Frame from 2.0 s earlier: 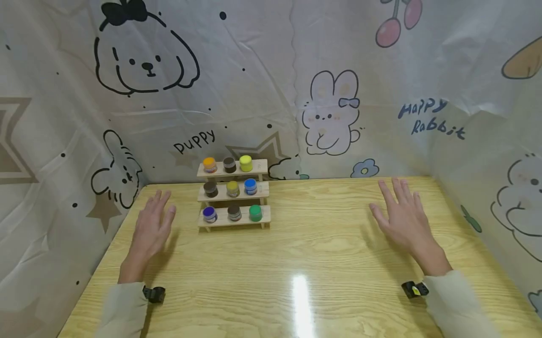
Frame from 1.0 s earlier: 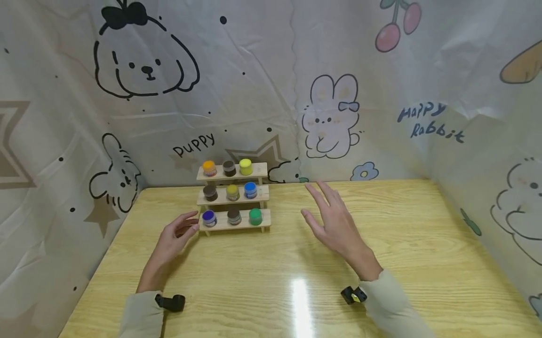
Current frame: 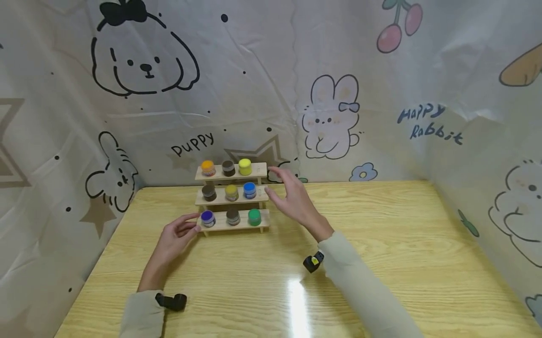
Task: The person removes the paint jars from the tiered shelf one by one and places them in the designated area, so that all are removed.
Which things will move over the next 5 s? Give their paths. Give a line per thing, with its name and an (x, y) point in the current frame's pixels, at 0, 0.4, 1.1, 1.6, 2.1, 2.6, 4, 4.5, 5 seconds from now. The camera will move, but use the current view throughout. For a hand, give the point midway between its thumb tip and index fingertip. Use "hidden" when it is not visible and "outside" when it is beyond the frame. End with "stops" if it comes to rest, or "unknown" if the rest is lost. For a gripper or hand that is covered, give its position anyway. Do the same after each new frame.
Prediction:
bright yellow paint jar: (245, 167) (245, 167) (245, 166) (245, 166) (263, 167) (283, 173) (301, 192) (301, 196) (301, 197)
right hand: (267, 178) (257, 171) (246, 164) (245, 165) (262, 165) (282, 173) (300, 190) stops

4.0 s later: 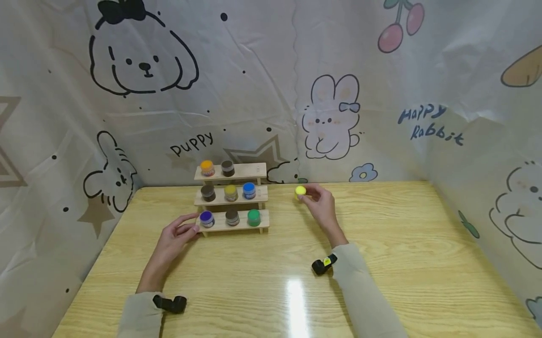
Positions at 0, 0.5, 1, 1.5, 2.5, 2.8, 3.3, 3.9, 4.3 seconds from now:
right hand: (299, 190) (300, 193) (301, 193) (302, 188) (253, 171) (242, 167) (231, 166) stops

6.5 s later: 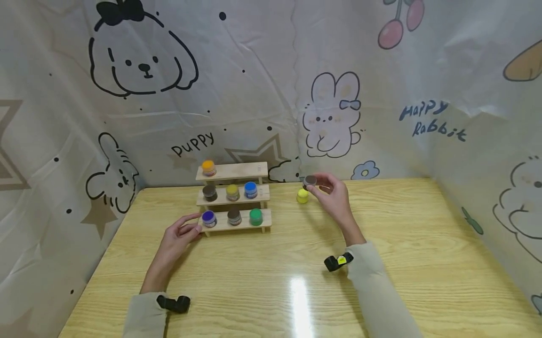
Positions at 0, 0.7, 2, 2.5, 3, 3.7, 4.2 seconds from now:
dark brown paint jar: (310, 182) (321, 189) (324, 195) stops
right hand: (309, 181) (319, 187) (324, 193) (328, 189) (317, 181) (272, 170) (244, 169)

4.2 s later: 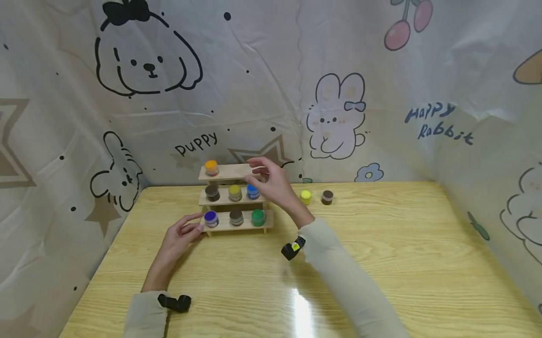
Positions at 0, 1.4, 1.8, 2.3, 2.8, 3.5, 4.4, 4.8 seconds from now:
orange paint jar: (212, 168) (211, 167) (211, 168) (213, 168) (217, 167) (247, 171) (305, 177) (330, 173)
right hand: (247, 169) (213, 163) (212, 165) (214, 167) (218, 166) (246, 171) (304, 177) (326, 173)

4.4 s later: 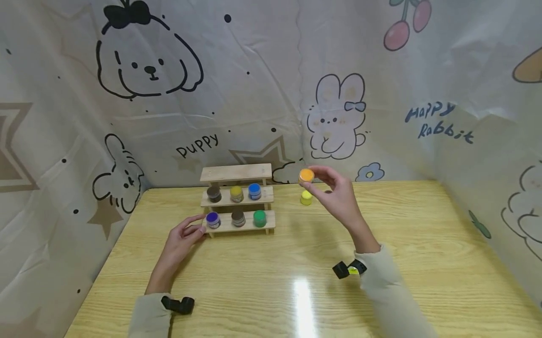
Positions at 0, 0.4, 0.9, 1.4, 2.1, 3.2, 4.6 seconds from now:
orange paint jar: (307, 177) (331, 173) (351, 177) (355, 186) (352, 196) stops
right hand: (305, 177) (327, 173) (347, 175) (351, 183) (349, 193) (351, 181) (278, 192)

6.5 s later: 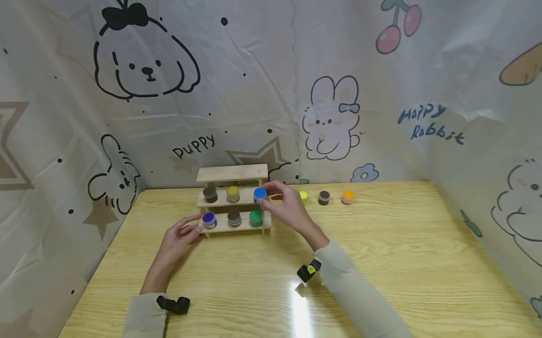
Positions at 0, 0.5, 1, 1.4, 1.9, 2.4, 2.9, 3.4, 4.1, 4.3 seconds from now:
light blue paint jar: (260, 195) (279, 200) (289, 202) (303, 201) (306, 208) (305, 213) (306, 213) (304, 213) (304, 213) hidden
right hand: (260, 194) (278, 199) (289, 200) (302, 199) (305, 205) (305, 210) (305, 211) (307, 204) (283, 200) (271, 198)

